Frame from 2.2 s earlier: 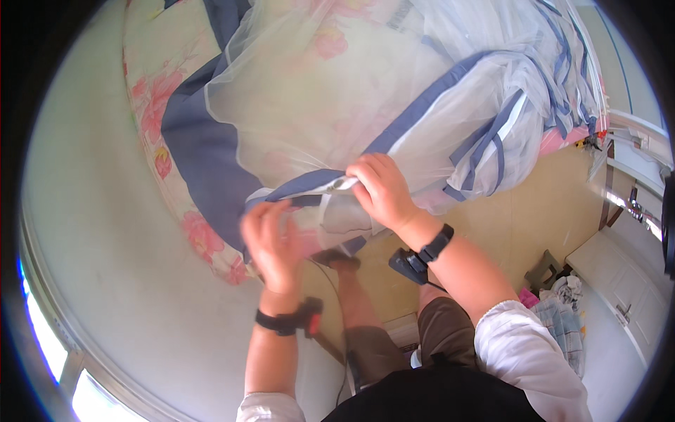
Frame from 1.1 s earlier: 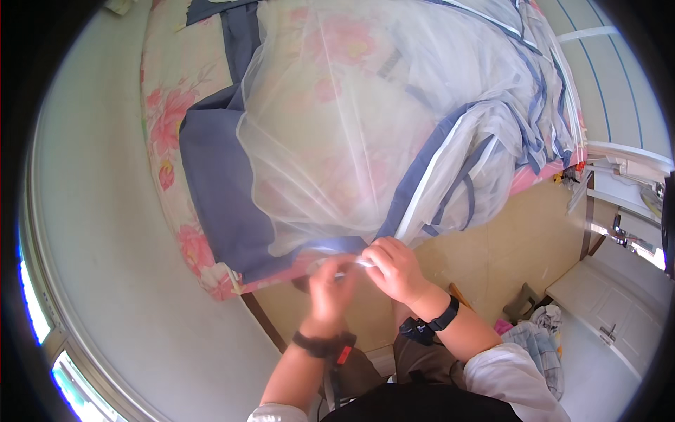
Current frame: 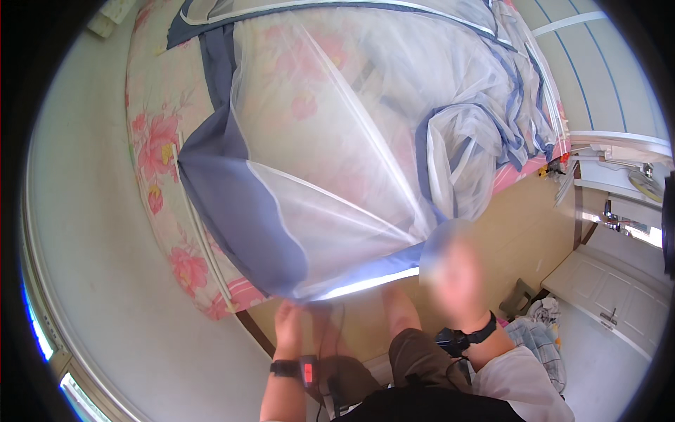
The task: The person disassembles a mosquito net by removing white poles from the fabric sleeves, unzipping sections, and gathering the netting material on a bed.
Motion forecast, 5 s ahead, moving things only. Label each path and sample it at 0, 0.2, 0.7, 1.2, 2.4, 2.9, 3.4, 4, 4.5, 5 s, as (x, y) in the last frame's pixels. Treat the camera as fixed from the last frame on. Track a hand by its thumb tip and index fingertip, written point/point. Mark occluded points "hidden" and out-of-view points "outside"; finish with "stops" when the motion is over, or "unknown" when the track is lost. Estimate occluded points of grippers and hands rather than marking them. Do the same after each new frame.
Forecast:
white mosquito net with blue trim: (359, 132) (367, 130) (361, 148) (310, 177) (355, 134) (406, 129) (364, 112) (411, 52) hidden (608, 72)
left hand: (302, 305)/(300, 307) (301, 310)/(297, 313) (321, 315)/(318, 321) (315, 318)/(311, 321) (372, 321)/(370, 320) (462, 317)/(456, 321) (388, 330)/(379, 334) (417, 339)/(414, 345) (481, 315)/(471, 316) (443, 270)/(431, 251)
right hand: (441, 265)/(445, 264) (494, 235)/(504, 226) (350, 303)/(344, 300) (340, 302)/(327, 292) (480, 214)/(481, 207) (544, 152)/(536, 144) (404, 269)/(391, 279) (516, 349)/(511, 323) unknown

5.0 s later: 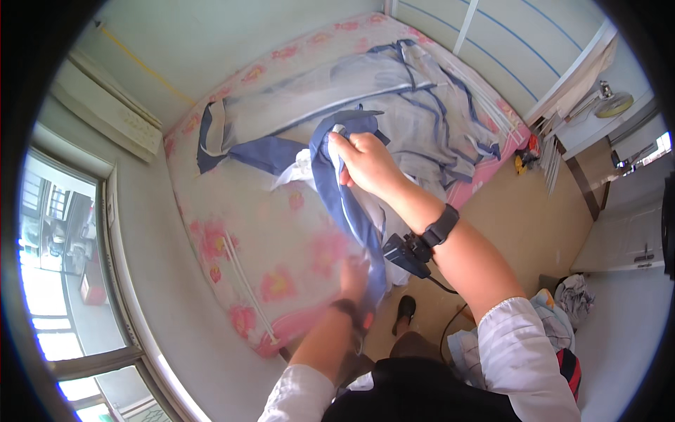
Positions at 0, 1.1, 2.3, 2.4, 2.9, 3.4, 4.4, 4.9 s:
white mosquito net with blue trim: (359, 116) (415, 149) (472, 144) (473, 142) (443, 132) (397, 119) (415, 146) (411, 143)
left hand: (367, 262)/(357, 254) (357, 285)/(359, 288) (374, 275)/(384, 292) (369, 266)/(378, 284) (278, 137)/(294, 151) (197, 199)/(208, 204) (418, 218)/(415, 222) (419, 189)/(415, 190)
right hand: (331, 135)/(340, 164) (461, 193)/(456, 193) (433, 251)/(430, 248) (433, 244)/(430, 242) (440, 225)/(442, 219) (440, 201)/(441, 202) (474, 191)/(472, 195) (452, 177)/(460, 172)

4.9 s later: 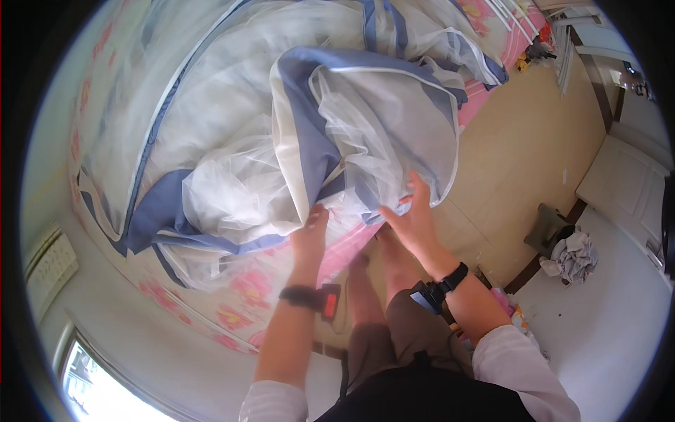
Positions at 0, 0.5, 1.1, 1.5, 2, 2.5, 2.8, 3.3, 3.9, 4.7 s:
white mosquito net with blue trim: (280, 121) (278, 128) (277, 136) (278, 130) (278, 131) (271, 137) (268, 140) (282, 127) (279, 122) (265, 89)
left hand: (325, 215)/(321, 208) (324, 195)/(322, 190) (333, 207)/(333, 198) (349, 190)/(349, 178) (325, 196)/(322, 194) (327, 218)/(323, 215) (321, 240)/(317, 240) (308, 247)/(309, 244) (279, 327)/(280, 343) (296, 365)/(300, 374)
right hand: (387, 198)/(407, 170) (450, 164)/(446, 161) (354, 197)/(357, 187) (355, 200)/(356, 190) (354, 194)/(358, 187) (377, 191)/(371, 171) (335, 246)/(326, 230) (391, 213)/(417, 203) (338, 197)/(319, 177) (437, 148)/(451, 134)

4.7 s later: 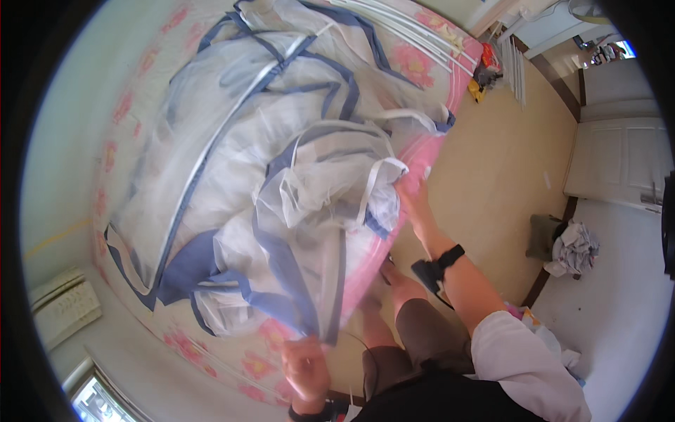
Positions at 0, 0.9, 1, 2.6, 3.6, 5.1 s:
white mosquito net with blue trim: (280, 164) (274, 135) (274, 138) (255, 164) (249, 148) (238, 190)
left hand: (313, 350)/(316, 353) (367, 348)/(365, 347) (366, 349)/(365, 347) (306, 337)/(302, 339) (260, 345)/(255, 346) (344, 339)/(331, 334)
right hand: (397, 185)/(409, 173) (297, 219)/(296, 216) (299, 227)/(299, 225) (325, 39)/(323, 17) (336, 151)/(332, 158) (335, 102)/(309, 94)

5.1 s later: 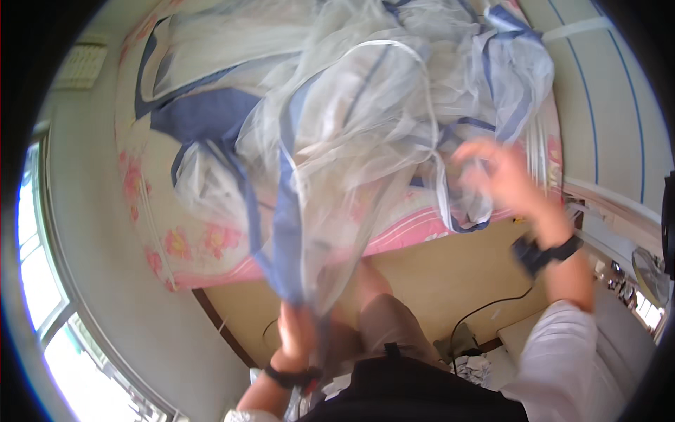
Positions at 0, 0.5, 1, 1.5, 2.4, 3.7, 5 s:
white mosquito net with blue trim: (332, 116) (305, 129) (284, 139) (304, 141) (369, 121) (374, 112) (385, 141)
left hand: (304, 308)/(295, 295) (317, 238)/(318, 220) (302, 283)/(300, 262) (279, 320)/(275, 320) (359, 306)/(363, 288) (375, 246)/(372, 245) (403, 283)/(401, 283)
right hand: (488, 175)/(478, 144) (341, 278)/(338, 251) (316, 285)/(309, 278) (334, 242)/(342, 244) (380, 304)/(386, 303) (417, 226)/(418, 222) (420, 284)/(424, 278)

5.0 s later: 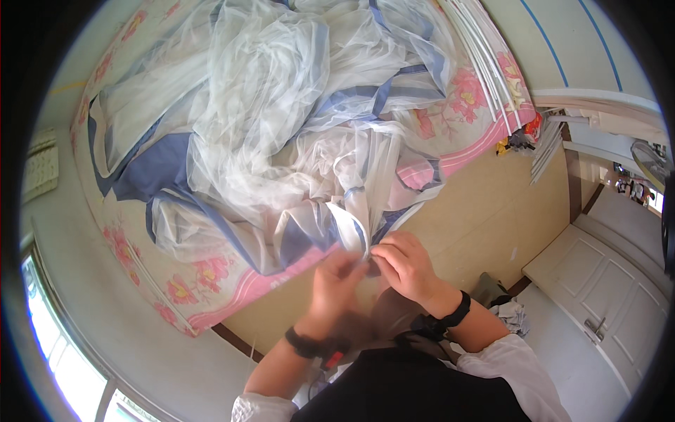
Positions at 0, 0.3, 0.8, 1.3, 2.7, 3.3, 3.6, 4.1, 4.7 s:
white mosquito net with blue trim: (285, 127) (287, 123) (290, 130) (305, 136) (284, 115) (282, 130) (272, 127) (273, 135) (256, 135)
left hand: (363, 263)/(361, 263) (361, 274)/(358, 273) (362, 265)/(360, 254) (308, 331)/(306, 336) (331, 291)/(330, 277) (312, 326)/(313, 313) (331, 287)/(321, 266) (348, 335)/(331, 339) (332, 344)/(325, 344)
right hand: (380, 259)/(379, 251) (383, 265)/(387, 261) (396, 260)/(399, 257) (451, 168)/(451, 172) (402, 117)/(405, 120) (388, 192)/(394, 196) (346, 260)/(349, 255) (351, 233)/(354, 231) (359, 237)/(361, 237)

